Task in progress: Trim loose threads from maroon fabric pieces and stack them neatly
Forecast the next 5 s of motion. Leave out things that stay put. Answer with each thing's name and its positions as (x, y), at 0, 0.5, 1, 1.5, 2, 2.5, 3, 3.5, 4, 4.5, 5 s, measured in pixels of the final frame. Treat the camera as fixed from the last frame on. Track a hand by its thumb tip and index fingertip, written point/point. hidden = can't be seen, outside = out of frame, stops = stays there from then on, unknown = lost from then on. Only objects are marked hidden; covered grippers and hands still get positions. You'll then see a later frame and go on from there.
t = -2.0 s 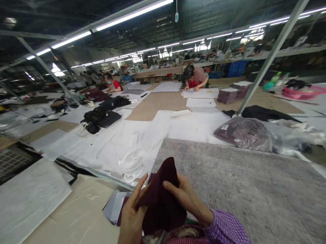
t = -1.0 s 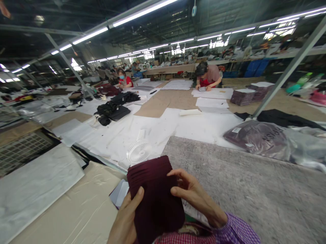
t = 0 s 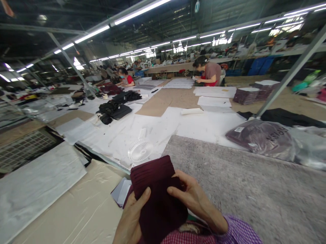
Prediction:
stack of maroon fabric pieces: (158, 198) (157, 196) (156, 195) (154, 194) (154, 195) (155, 195) (155, 196) (154, 195) (156, 194) (154, 189) (155, 197)
left hand: (153, 186)/(152, 176) (152, 185)/(149, 175) (151, 185)/(148, 174) (150, 185)/(149, 174) (150, 185)/(148, 175) (151, 187)/(150, 178) (152, 186)/(150, 176) (150, 184)/(150, 176) (151, 185)/(152, 176) (133, 174)/(142, 167) (135, 176)/(142, 168)
right hand: (167, 188)/(166, 180) (168, 187)/(169, 173) (168, 188)/(168, 179) (163, 186)/(159, 181) (164, 186)/(163, 173) (163, 184)/(159, 180) (165, 182)/(165, 171) (162, 185)/(161, 177) (163, 181)/(159, 177) (161, 181)/(155, 173) (161, 183)/(157, 177)

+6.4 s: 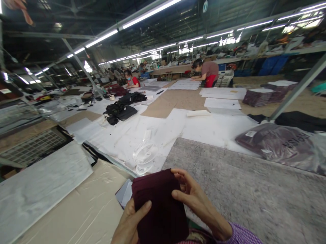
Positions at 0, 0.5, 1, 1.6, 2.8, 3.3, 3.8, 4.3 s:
stack of maroon fabric pieces: (159, 205) (159, 204) (156, 204) (154, 205) (153, 212) (147, 203) (153, 201) (154, 200)
left hand: (152, 198)/(152, 186) (151, 197)/(151, 186) (149, 196)/(149, 182) (147, 196)/(149, 187) (152, 206)/(156, 194) (141, 194)/(143, 184) (126, 181)/(141, 175) (128, 181)/(139, 174)
right hand: (171, 193)/(170, 173) (169, 183)/(172, 191) (165, 182)/(172, 190) (164, 183)/(168, 189) (156, 202)/(157, 191) (161, 198)/(156, 194) (163, 188)/(160, 187) (163, 188)/(160, 189)

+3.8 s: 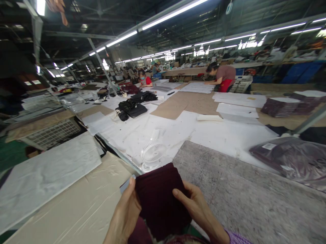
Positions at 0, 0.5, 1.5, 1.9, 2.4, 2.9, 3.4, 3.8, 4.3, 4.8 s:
stack of maroon fabric pieces: (162, 200) (162, 199) (183, 191) (197, 208) (180, 196) stops
left hand: (138, 176)/(152, 172) (139, 176)/(149, 171) (177, 186)/(178, 183) (190, 212)/(187, 213) (174, 202)/(174, 207) (175, 202)/(174, 208) unknown
right hand: (173, 189)/(168, 187) (172, 189)/(169, 190) (191, 176)/(190, 178) (196, 191)/(198, 195) (182, 184)/(183, 186) (183, 183)/(184, 185) stops

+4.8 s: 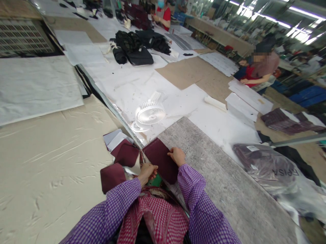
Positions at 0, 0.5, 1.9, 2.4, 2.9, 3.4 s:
stack of maroon fabric pieces: (162, 161) (162, 160) (166, 151) stops
left hand: (158, 166)/(156, 170) (157, 166)/(155, 171) (158, 152)/(154, 155) (143, 125)/(139, 119) (140, 122)/(139, 117) (132, 122)/(131, 117)
right hand: (169, 154)/(170, 153) (170, 153)/(171, 151) (163, 152)/(164, 144) unknown

